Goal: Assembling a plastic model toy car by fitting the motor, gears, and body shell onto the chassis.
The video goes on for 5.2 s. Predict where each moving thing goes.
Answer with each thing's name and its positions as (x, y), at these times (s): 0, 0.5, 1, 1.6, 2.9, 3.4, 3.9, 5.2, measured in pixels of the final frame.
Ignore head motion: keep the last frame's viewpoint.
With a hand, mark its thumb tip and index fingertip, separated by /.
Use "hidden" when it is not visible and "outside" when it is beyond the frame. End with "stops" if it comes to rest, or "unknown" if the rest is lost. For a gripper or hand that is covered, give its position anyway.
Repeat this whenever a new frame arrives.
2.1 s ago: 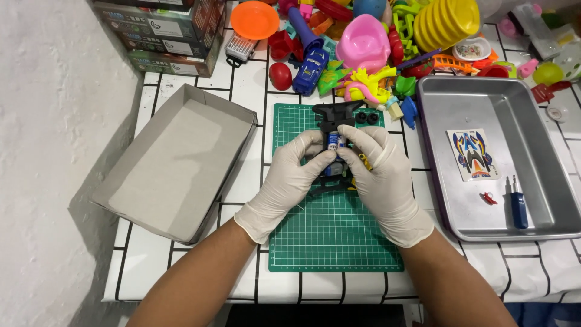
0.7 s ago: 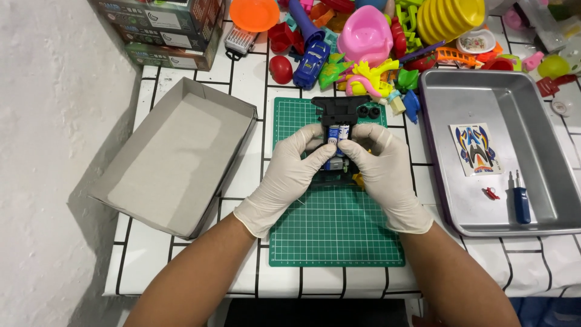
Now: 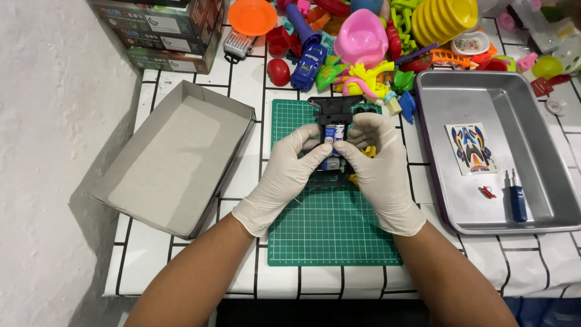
black toy car chassis: (333, 142) (339, 145) (331, 143) (336, 151) (313, 176) (320, 182) (334, 166) (316, 175)
blue and white battery: (329, 136) (331, 139) (326, 135) (331, 139) (474, 181) (466, 211) stops
blue and white battery: (339, 135) (344, 139) (360, 149) (360, 152) hidden (502, 167) stops
left hand: (336, 144)/(334, 129) (340, 147)/(339, 133) (334, 142)/(329, 131) (329, 142)/(326, 135) (311, 133)/(328, 118) (329, 146)/(339, 122) (338, 151)/(347, 129) (279, 117)/(278, 89)
right hand: (334, 141)/(355, 120) (338, 143)/(350, 131) (345, 146)/(339, 133) (330, 152)/(333, 144) (485, 187)/(475, 161) (334, 150)/(331, 100) (341, 150)/(334, 110) (329, 150)/(317, 133)

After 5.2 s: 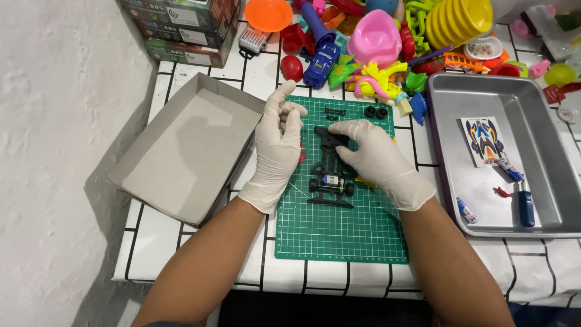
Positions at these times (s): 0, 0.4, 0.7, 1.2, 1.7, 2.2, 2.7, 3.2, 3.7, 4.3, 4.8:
thin metal axle: (298, 190) (298, 190) (298, 190) (298, 190) (292, 186) (305, 184) (399, 111) (411, 107) (348, 145) (339, 149) (340, 150)
small black wheel: (370, 112) (370, 112) (370, 112) (370, 112) (370, 112) (370, 112) (370, 112) (370, 111) (321, 140) (325, 148) (328, 150)
left hand: (293, 112)/(294, 84) (301, 118)/(305, 94) (308, 119)/(317, 102) (306, 115)/(316, 109) (288, 111)/(302, 99) (278, 106)/(291, 95) (351, 123)/(349, 115) (369, 117)/(372, 104) (329, 147)/(332, 123) (338, 155)/(338, 130) (339, 160)/(341, 131)
right hand: (340, 147)/(329, 130) (341, 149)/(331, 134) (340, 150)/(333, 133) (315, 187)/(319, 185) (302, 188)/(310, 188) (309, 174)/(307, 175) (390, 119)/(398, 113) (412, 119)/(415, 107) (356, 151)/(350, 139) (346, 156)/(343, 150) (347, 156)/(341, 152)

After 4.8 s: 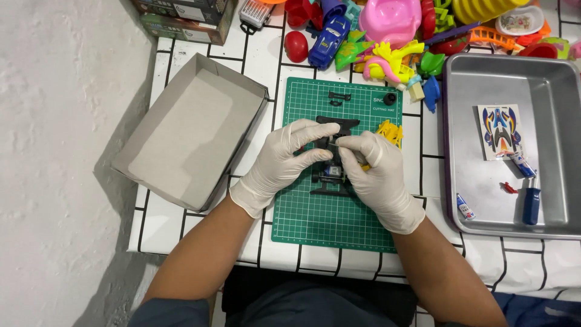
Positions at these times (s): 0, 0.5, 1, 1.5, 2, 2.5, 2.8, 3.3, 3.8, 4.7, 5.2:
black toy car chassis: (334, 156) (334, 156) (334, 156) (334, 156) (334, 156) (334, 156) (333, 155) (325, 145) stops
thin metal axle: (335, 143) (335, 144) (332, 152) (354, 139) (378, 125) (403, 111) (392, 104) (360, 130) (356, 132) stops
small black wheel: (322, 143) (322, 145) (326, 152) (331, 141) (331, 144) (386, 120) (380, 123) (389, 135) (385, 136) stops
left hand: (332, 154)/(336, 124) (333, 155)/(338, 126) (334, 163)/(341, 137) (333, 147)/(339, 116) (340, 147)/(341, 138) (332, 150)/(314, 151) (330, 149)/(317, 154) (316, 139)/(308, 147) stops
right hand: (343, 147)/(337, 144) (342, 147)/(336, 144) (340, 153)/(334, 152) (339, 150)/(335, 142) (328, 149)/(333, 133) (386, 114)/(387, 108) (381, 114)/(382, 98) (370, 132)/(373, 128) (371, 132)/(372, 132) (368, 136)/(367, 133) (368, 136)/(368, 133)

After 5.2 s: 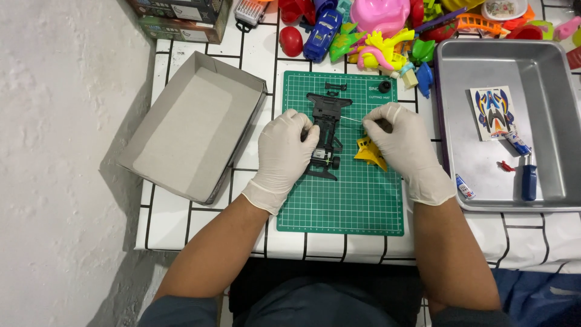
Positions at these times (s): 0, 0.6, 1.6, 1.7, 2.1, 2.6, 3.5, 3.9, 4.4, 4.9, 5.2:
black toy car chassis: (324, 136) (324, 135) (326, 133) (327, 133) (328, 134) (330, 134) (335, 133) (333, 133) (331, 132) (337, 136) (338, 138)
thin metal axle: (353, 120) (352, 119) (353, 117) (354, 116) (353, 116) (357, 116) (354, 113) (355, 113) (355, 114) (359, 111) (361, 111)
small black wheel: (383, 124) (382, 125) (384, 124) (385, 123) (385, 123) (379, 120) (363, 113) (363, 114) (363, 115) (369, 112) (370, 111)
left hand: (317, 129)/(308, 138) (316, 129)/(308, 138) (313, 126)/(309, 135) (314, 125)/(311, 135) (314, 124)/(311, 133) (318, 125)/(314, 133) (330, 128)/(323, 113) (331, 128)/(327, 113) (333, 129)/(328, 113) (335, 129)/(329, 104) (336, 128)/(332, 104)
right hand: (367, 123)/(366, 120) (367, 122)/(366, 119) (367, 122)/(366, 118) (367, 120)/(366, 117) (366, 119)/(365, 115) (359, 122)/(360, 109) (358, 121)/(369, 103) (361, 122)/(370, 105) (362, 119)/(368, 107) (367, 114)/(377, 100) (370, 113)/(379, 99)

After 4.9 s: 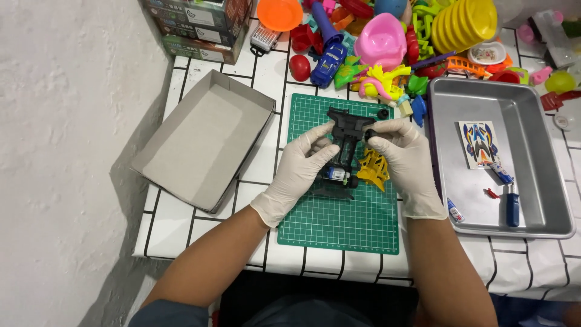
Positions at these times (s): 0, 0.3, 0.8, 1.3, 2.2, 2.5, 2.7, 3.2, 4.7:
black toy car chassis: (343, 154) (345, 156) (342, 156) (376, 145) (408, 131) (367, 148) (357, 151) (353, 151) (350, 152)
small black wheel: (370, 135) (372, 135) (365, 134) (398, 117) (442, 110) (389, 121) (379, 124) (375, 126) (372, 127)
small black wheel: (382, 114) (382, 114) (382, 114) (379, 113) (373, 111) (334, 128) (331, 134) stops
left hand: (340, 149)/(334, 126) (340, 148)/(338, 126) (338, 149)/(336, 128) (354, 144)/(352, 123) (380, 123)/(380, 107) (339, 135)/(339, 111) (340, 142)/(333, 113) (342, 142)/(336, 124) (343, 142)/(336, 126)
right hand: (369, 138)/(378, 125) (372, 136)/(380, 124) (362, 138)/(368, 128) (380, 127)/(397, 116) (422, 115)/(443, 106) (372, 131)/(388, 116) (363, 136)/(379, 120) (360, 138)/(377, 120) (356, 140)/(373, 123)

